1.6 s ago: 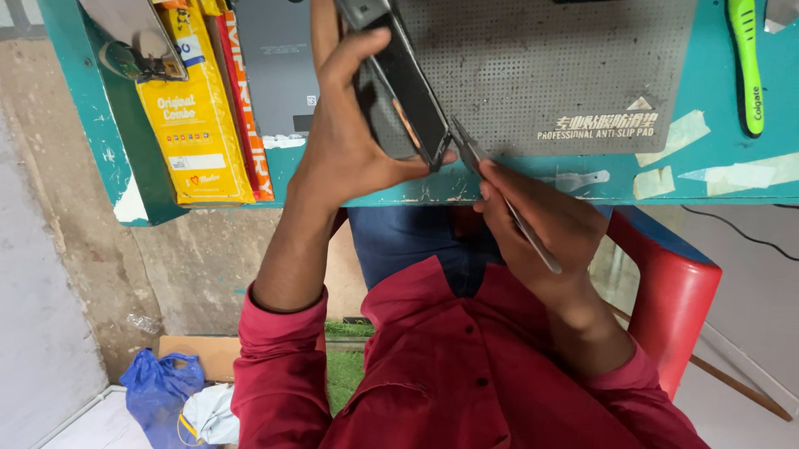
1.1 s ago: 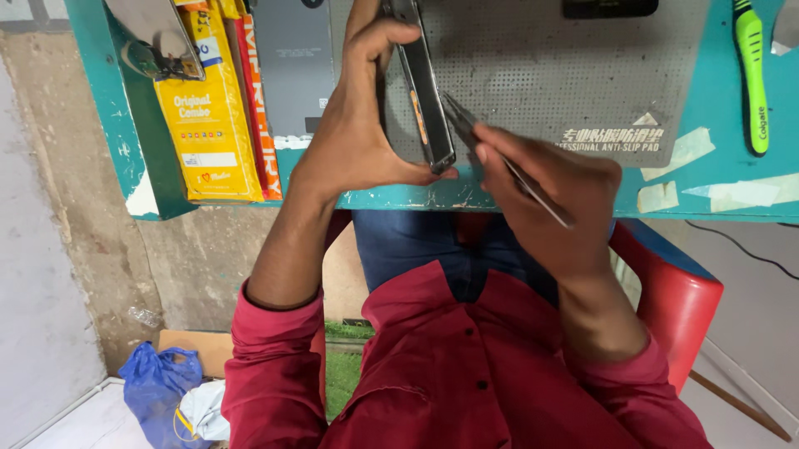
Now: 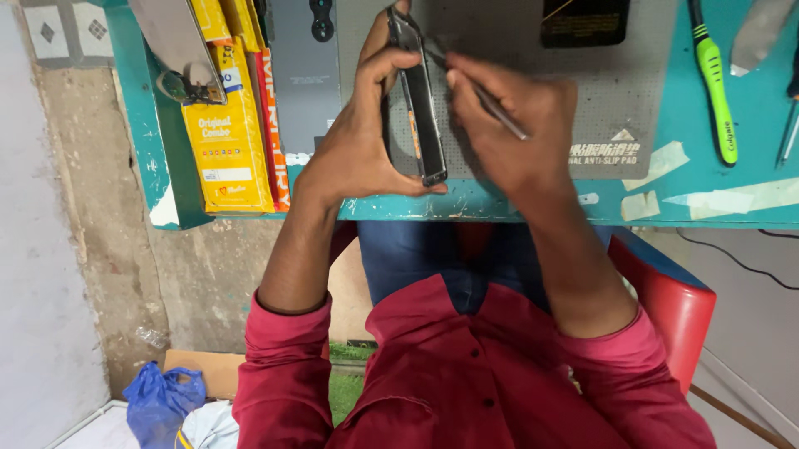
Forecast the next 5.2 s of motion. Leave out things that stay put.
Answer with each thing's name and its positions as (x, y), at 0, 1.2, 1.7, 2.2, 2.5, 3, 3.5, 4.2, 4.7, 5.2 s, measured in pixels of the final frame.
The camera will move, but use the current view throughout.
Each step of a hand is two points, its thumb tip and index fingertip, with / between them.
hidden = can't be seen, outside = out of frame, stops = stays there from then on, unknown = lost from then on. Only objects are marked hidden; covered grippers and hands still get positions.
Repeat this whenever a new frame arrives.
metal tweezers: (477, 91) (471, 84) (477, 64) (495, 100) (513, 210) (504, 176) (502, 139) (509, 206) (509, 207) (485, 125)
left hand: (447, 190)/(408, 59) (444, 194)/(371, 12) (441, 193)/(373, 7) (440, 195)/(370, 12) (443, 193)/(371, 16) stops
right hand: (454, 81)/(455, 56) (452, 87)/(452, 58) (454, 59)/(453, 29) (470, 95)/(463, 77) (488, 197)/(484, 175) (473, 163)/(470, 135) (474, 130)/(465, 107) (486, 191)/(479, 170) (483, 193)/(480, 172) (460, 119)/(455, 88)

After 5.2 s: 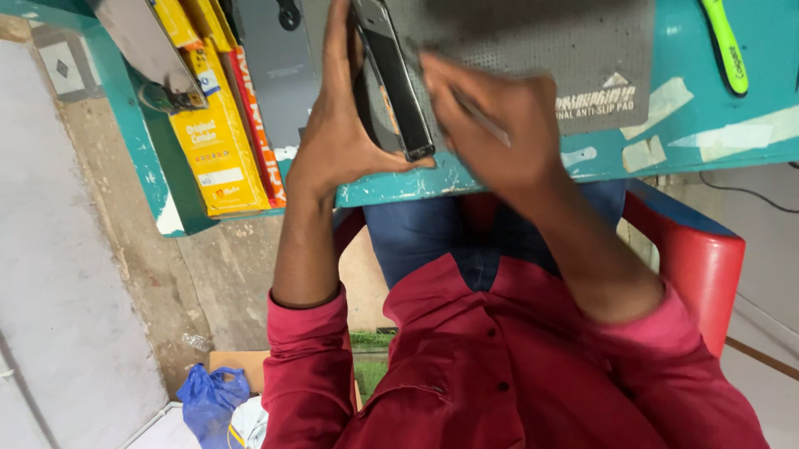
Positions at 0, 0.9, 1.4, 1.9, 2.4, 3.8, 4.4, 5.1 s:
black disassembled phone frame: (395, 77) (395, 85) (396, 84) (390, 99) (392, 112) (391, 109) (390, 100) (394, 107)
metal tweezers: (462, 100) (480, 183) (482, 142) (516, 169) (510, 179) (540, 191) (573, 189) (505, 195)
left hand: (430, 168)/(335, 9) (436, 172)/(337, 13) (432, 176)/(337, 14) (433, 180)/(336, 37) (437, 181)/(346, 91) (438, 182)/(336, 82) (425, 178)/(326, 44) (427, 179)/(335, 51)
right hand: (436, 97)/(426, 65) (457, 164)/(450, 139) (451, 141)/(444, 113) (483, 169)/(472, 151) (480, 176)/(471, 154) (512, 181)/(508, 161) (550, 173)/(549, 155) (480, 180)/(477, 160)

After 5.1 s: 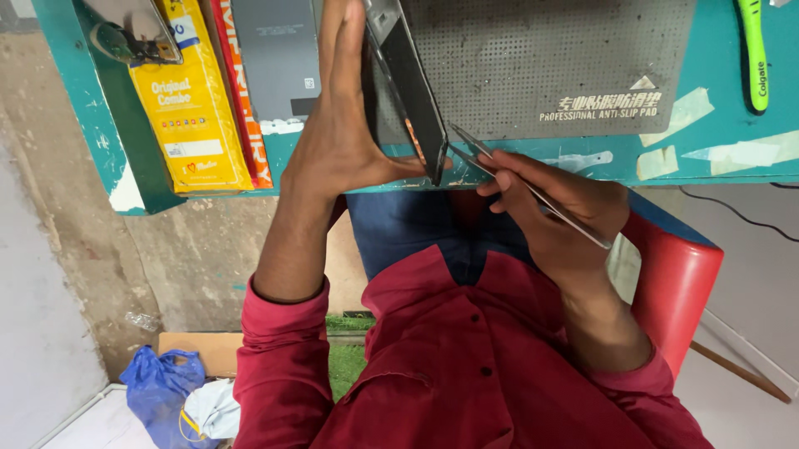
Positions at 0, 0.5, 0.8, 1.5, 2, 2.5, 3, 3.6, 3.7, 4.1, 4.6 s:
metal tweezers: (528, 188) (533, 191) (530, 188) (618, 182) (730, 204) (648, 193) (620, 195) (676, 202) (660, 202) (535, 196) (531, 190)
left hand: (432, 164)/(350, 7) (431, 165)/(354, 29) (431, 165)/(357, 29) (428, 162)/(345, 6) (428, 162)/(336, 5) (427, 160)/(343, 4) (427, 160)/(343, 4) (427, 160)/(343, 0) (428, 158)/(345, 1) (428, 164)/(362, 32) (437, 170)/(379, 78)
right hand: (502, 170)/(500, 149) (505, 171)/(503, 150) (502, 171)/(500, 149) (593, 158)/(599, 146) (706, 170)/(706, 150) (630, 168)/(639, 153) (608, 178)/(620, 159) (663, 182)/(661, 160) (637, 182)/(638, 162) (509, 177)/(510, 156) (495, 167)/(495, 147)

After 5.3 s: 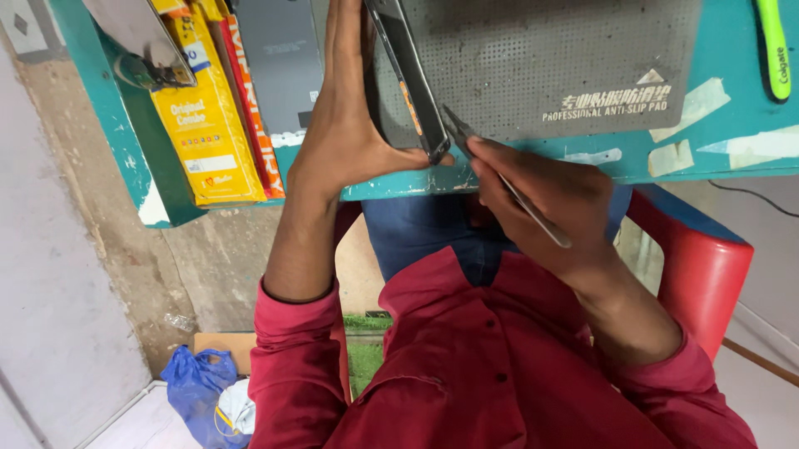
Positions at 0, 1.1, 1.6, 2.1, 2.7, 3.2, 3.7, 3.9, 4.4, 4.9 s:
black disassembled phone frame: (408, 75) (407, 69) (407, 66) (402, 65) (391, 122) (387, 82) (374, 110) (371, 94) stops
metal tweezers: (504, 180) (499, 99) (464, 14) (469, 5) (471, 150) (445, 157) (503, 178) (495, 177) (491, 176) (470, 131)
left hand: (440, 155)/outside (448, 163)/outside (450, 164)/outside (443, 170)/outside (358, 210)/(402, 22) (419, 175)/outside (423, 167)/(345, 79) (421, 165)/(338, 59) (417, 167)/(333, 56) (410, 167)/(327, 57)
right hand: (478, 161)/(478, 136) (458, 98)/(448, 62) (431, 6)/outside outside (441, 179)/(444, 153) (419, 147)/(426, 125) (482, 165)/(475, 137) (476, 162)/(467, 138) (471, 164)/(464, 138) (450, 133)/(443, 100)

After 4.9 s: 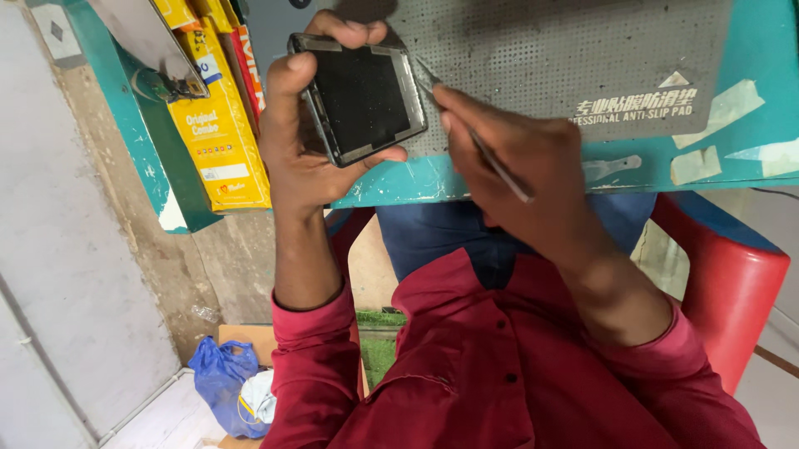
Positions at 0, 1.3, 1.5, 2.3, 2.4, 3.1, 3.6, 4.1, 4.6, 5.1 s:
black disassembled phone frame: (361, 100) (356, 99) (357, 104) (356, 111) (356, 107) (358, 108) (397, 160) (402, 171) (406, 172) (396, 165)
metal tweezers: (473, 131) (470, 115) (473, 115) (487, 122) (480, 106) (498, 120) (526, 152) (479, 180) (500, 146) (507, 161)
left hand: (410, 169)/(313, 61) (402, 168)/(296, 61) (402, 167)/(297, 60) (405, 166)/(302, 68) (407, 168)/(305, 69) (410, 170)/(314, 68) (426, 213)/(398, 166) (420, 225)/(404, 160) (413, 242)/(408, 161) (392, 232)/(394, 147)
right hand: (453, 132)/(445, 98) (444, 117)/(437, 76) (437, 107)/(433, 66) (447, 108)/(442, 74) (445, 99)/(440, 64) (463, 110)/(453, 81) (493, 142)/(475, 122) (451, 166)/(443, 131) (467, 144)/(455, 119) (473, 155)/(460, 126)

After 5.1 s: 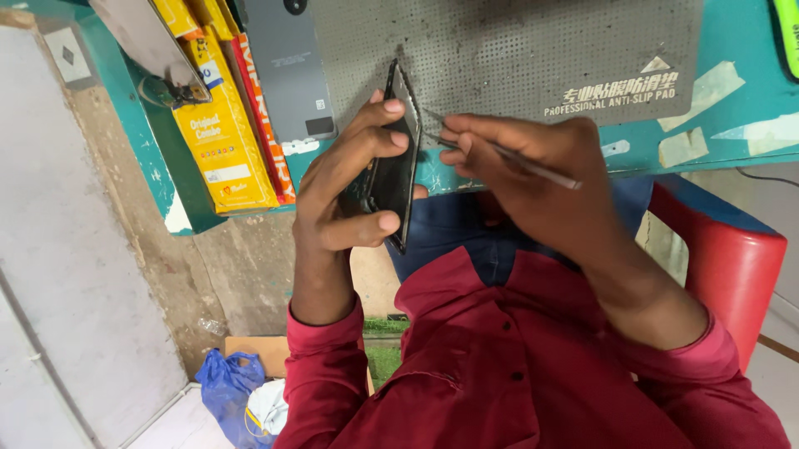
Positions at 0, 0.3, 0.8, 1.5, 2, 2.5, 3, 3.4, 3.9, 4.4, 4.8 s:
black disassembled phone frame: (395, 160) (397, 164) (394, 161) (383, 161) (365, 156) (381, 155) (387, 157) (389, 157) (393, 156) stops
metal tweezers: (499, 150) (497, 135) (516, 135) (521, 125) (519, 136) (515, 83) (508, 70) (495, 62) (473, 54) (470, 54) (462, 54)
left hand: (393, 224)/(392, 143) (400, 227)/(395, 148) (398, 223)/(395, 145) (397, 208)/(376, 159) (410, 196)/(339, 189) (411, 201)/(369, 189) (389, 212)/(384, 146) (391, 212)/(386, 143) (404, 213)/(385, 179) (383, 212)/(393, 134) (400, 213)/(399, 137)
right hand: (467, 146)/(454, 119) (462, 129)/(449, 105) (483, 127)/(465, 109) (483, 116)/(470, 97) (472, 136)/(475, 98) (451, 116)/(473, 85) (452, 103)/(471, 79) (448, 97)/(469, 70) (430, 98)/(459, 54) (431, 94)/(462, 52) (431, 94)/(455, 53)

